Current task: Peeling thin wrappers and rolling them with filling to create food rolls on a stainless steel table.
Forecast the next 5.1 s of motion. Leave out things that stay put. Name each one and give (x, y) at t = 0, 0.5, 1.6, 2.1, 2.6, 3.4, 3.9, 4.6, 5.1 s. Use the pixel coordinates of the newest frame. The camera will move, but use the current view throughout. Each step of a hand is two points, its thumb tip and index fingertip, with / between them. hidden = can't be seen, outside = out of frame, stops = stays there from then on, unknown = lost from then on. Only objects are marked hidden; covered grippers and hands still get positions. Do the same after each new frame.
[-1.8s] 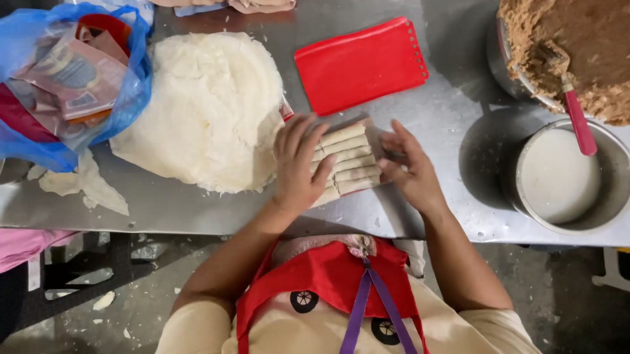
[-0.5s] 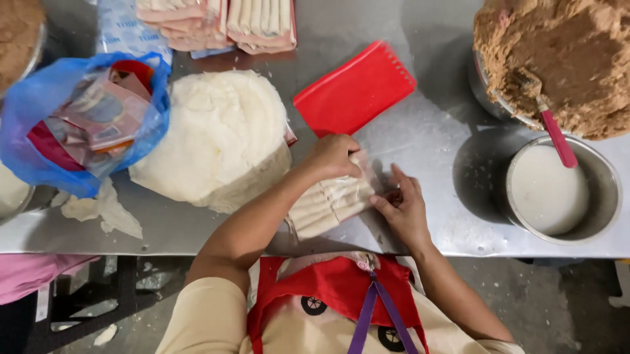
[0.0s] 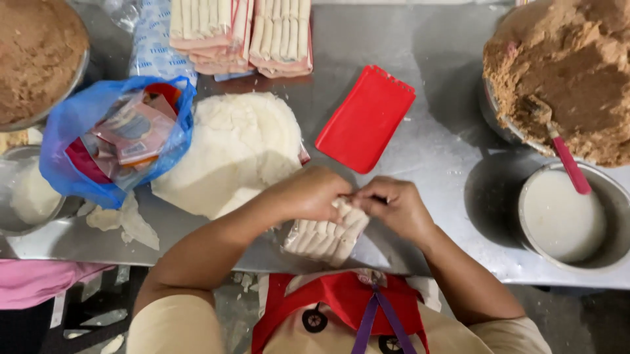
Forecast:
clear plastic pack of rolls: (325, 232) (275, 19) (280, 57) stops
red plastic tray: (365, 118) (368, 118) (372, 76) stops
torn wrapper scrap: hidden (312, 208) (312, 196) (147, 199) stops
small stack of round wrappers: (242, 149) (242, 149) (242, 149) (242, 149) (242, 149) (288, 164) (357, 158) (370, 159) (348, 172)
left hand: (339, 222)/(349, 202) (274, 43)/(246, 47) (297, 186)/(300, 177) (122, 202)/(106, 195) (268, 178)/(235, 150) (212, 160)/(243, 139) (326, 177)/(330, 169) (345, 188)/(343, 180) (349, 183)/(342, 174)
right hand: (351, 205)/(354, 198) (385, 157)/(371, 136) (344, 167)/(338, 153) (352, 174)/(348, 159) (351, 177)/(347, 165) (341, 179)/(342, 146) (388, 183)/(415, 148) (345, 202)/(367, 165) (380, 173)/(376, 168)

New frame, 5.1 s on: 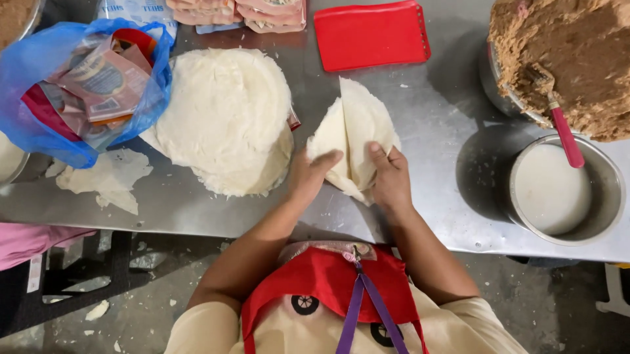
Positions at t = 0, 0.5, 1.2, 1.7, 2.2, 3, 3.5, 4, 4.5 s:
small stack of round wrappers: (340, 141) (281, 142) (237, 121) stops
thin white round wrapper: (372, 133) (429, 141) (364, 134) (362, 134) (363, 126) (355, 137) (357, 159) (365, 169) (375, 161)
thin white round wrapper: hidden hidden hidden hidden hidden hidden hidden (314, 171) (301, 163)
left hand: (341, 152)/(334, 143) (251, 136)/(241, 126) (337, 164)/(336, 145) (324, 160)/(326, 144) (344, 172)/(332, 140) (328, 173)/(334, 164) (337, 149)/(337, 144) (291, 152)/(298, 143) (271, 145)/(277, 142)
right hand: (373, 142)/(369, 137) (474, 134)/(467, 130) (357, 153)/(354, 148) (349, 167)/(350, 156) (345, 173)/(350, 165) (354, 164)/(352, 157) (368, 157)/(367, 155) (380, 149)/(378, 152) (397, 137)/(391, 141)

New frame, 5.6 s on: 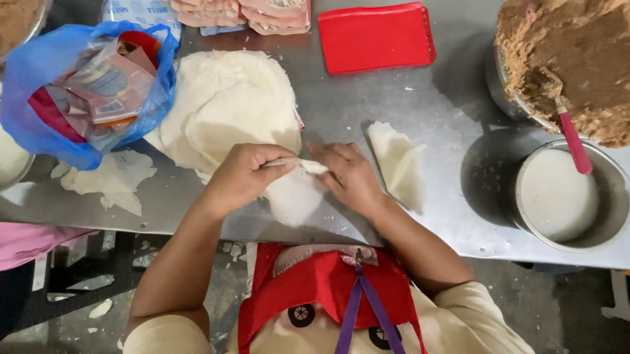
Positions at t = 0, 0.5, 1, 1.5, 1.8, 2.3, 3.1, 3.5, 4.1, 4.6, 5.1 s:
thin white round wrapper: (398, 163) (398, 163) (398, 163) (398, 163) (402, 161) (370, 159) (358, 157) (354, 162) (354, 175) (347, 188) (353, 183)
thin white round wrapper: (294, 189) (319, 174) (334, 138) (325, 131) stops
torn wrapper strip: hidden hidden hidden (176, 145) (127, 163) (150, 153) stops
left hand: (289, 164)/(302, 162) (299, 167)/(301, 167) (354, 182)/(360, 163) (166, 147)/(153, 135) (118, 173)/(120, 169) (335, 170)/(332, 151) (329, 170)/(325, 151) (328, 176)/(324, 157) (356, 169)/(357, 167) (330, 170)/(342, 145) (336, 168)/(344, 158)
right hand: (312, 171)/(309, 154) (364, 160)/(356, 150) (445, 126)/(435, 126) (431, 147)/(435, 132) (424, 152)/(424, 151) (362, 167)/(367, 149) (355, 171)/(359, 156) (359, 171)/(366, 150) (348, 187)/(353, 167) (353, 170)/(350, 169) (366, 171)/(367, 156)

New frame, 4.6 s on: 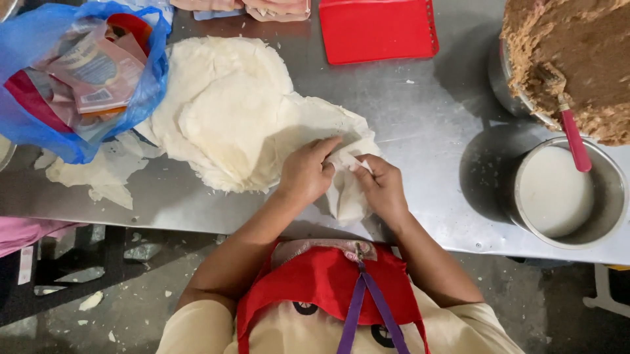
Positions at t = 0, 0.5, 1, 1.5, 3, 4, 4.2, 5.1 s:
red-handled fork: (567, 114) (567, 114) (567, 114) (567, 114) (565, 113) (427, 166) (392, 183) (390, 173)
thin white round wrapper: (348, 185) (352, 179) (374, 171) (413, 160) (369, 141) (366, 145) stops
thin white round wrapper: hidden hidden (338, 165) (339, 137) (258, 103) stops
left hand: (328, 164)/(340, 138) (334, 162)/(342, 152) (326, 148)/(328, 138) (307, 116)/(311, 114) (352, 183)/(354, 185) (346, 183)/(349, 182) (344, 178)/(348, 180) (348, 183)/(346, 188)
right hand: (351, 164)/(348, 163) (364, 165)/(366, 150) (394, 145)/(391, 156) (457, 140)/(450, 157) (554, 131)/(577, 108) (437, 181)/(429, 162) (404, 190)/(391, 180) (405, 187)/(394, 175)

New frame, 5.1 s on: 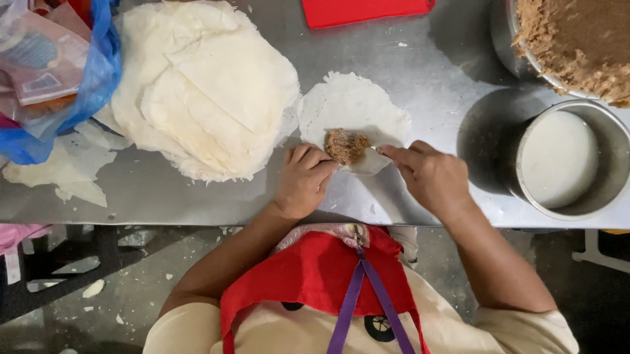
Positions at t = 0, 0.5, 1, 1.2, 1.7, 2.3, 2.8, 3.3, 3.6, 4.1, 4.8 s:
red-handled fork: (381, 149) (548, 97) (579, 75) stops
thin white round wrapper: (353, 122) (350, 118) (350, 114) (347, 116) (346, 118) (341, 122) (357, 124) (357, 126) (358, 127) (351, 129) (357, 121)
left hand: (337, 163)/(335, 168) (333, 160)/(336, 166) (346, 140)/(349, 135) (342, 143)/(348, 141) (352, 145)/(358, 141) (310, 148)/(313, 141) (341, 155)/(356, 135) (347, 161)/(354, 133) (346, 159)/(352, 138) (344, 159)/(350, 142) (348, 129)/(345, 128)
right hand: (398, 164)/(386, 152) (561, 119)/(558, 96) (377, 142)/(381, 115) (360, 150)/(361, 140) (374, 152)/(370, 142) (351, 152)/(355, 142) (434, 157)/(456, 139) (491, 157)/(530, 139) (367, 149)/(372, 112) (342, 123)/(345, 94) (360, 133)/(369, 128)

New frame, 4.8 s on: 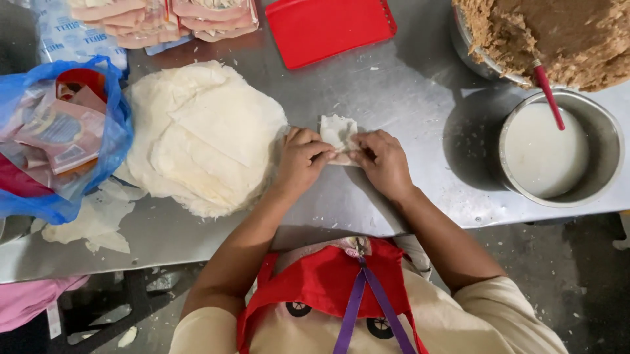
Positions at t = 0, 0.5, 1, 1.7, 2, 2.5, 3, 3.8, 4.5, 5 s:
red-handled fork: (539, 70) (539, 70) (539, 70) (539, 70) (539, 70) (539, 70) (539, 70) (539, 70) (539, 70) (554, 66)
thin white round wrapper: (340, 144) (338, 143) (339, 141) (338, 124) (344, 120) (340, 125) (317, 54) (311, 49) stops
thin white round wrapper: (224, 126) (224, 126) (224, 126) (224, 126) (224, 126) (224, 126) (219, 123) (314, 131) (355, 123) (344, 128)
left hand: (334, 151)/(332, 151) (340, 160)/(339, 153) (333, 145)/(334, 143) (319, 105)/(323, 102) (334, 134)/(337, 109) (329, 122)/(335, 113) (249, 139)/(229, 108) (298, 164)/(300, 159) (353, 176)/(358, 165) (341, 175)/(343, 175)
right hand: (348, 153)/(356, 147) (346, 162)/(351, 154) (350, 136)/(355, 132) (359, 103)/(356, 103) (360, 118)/(346, 114) (343, 131)/(339, 117) (325, 50)/(326, 41) (311, 167)/(303, 86) (445, 116)/(449, 92) (551, 97)/(554, 62)

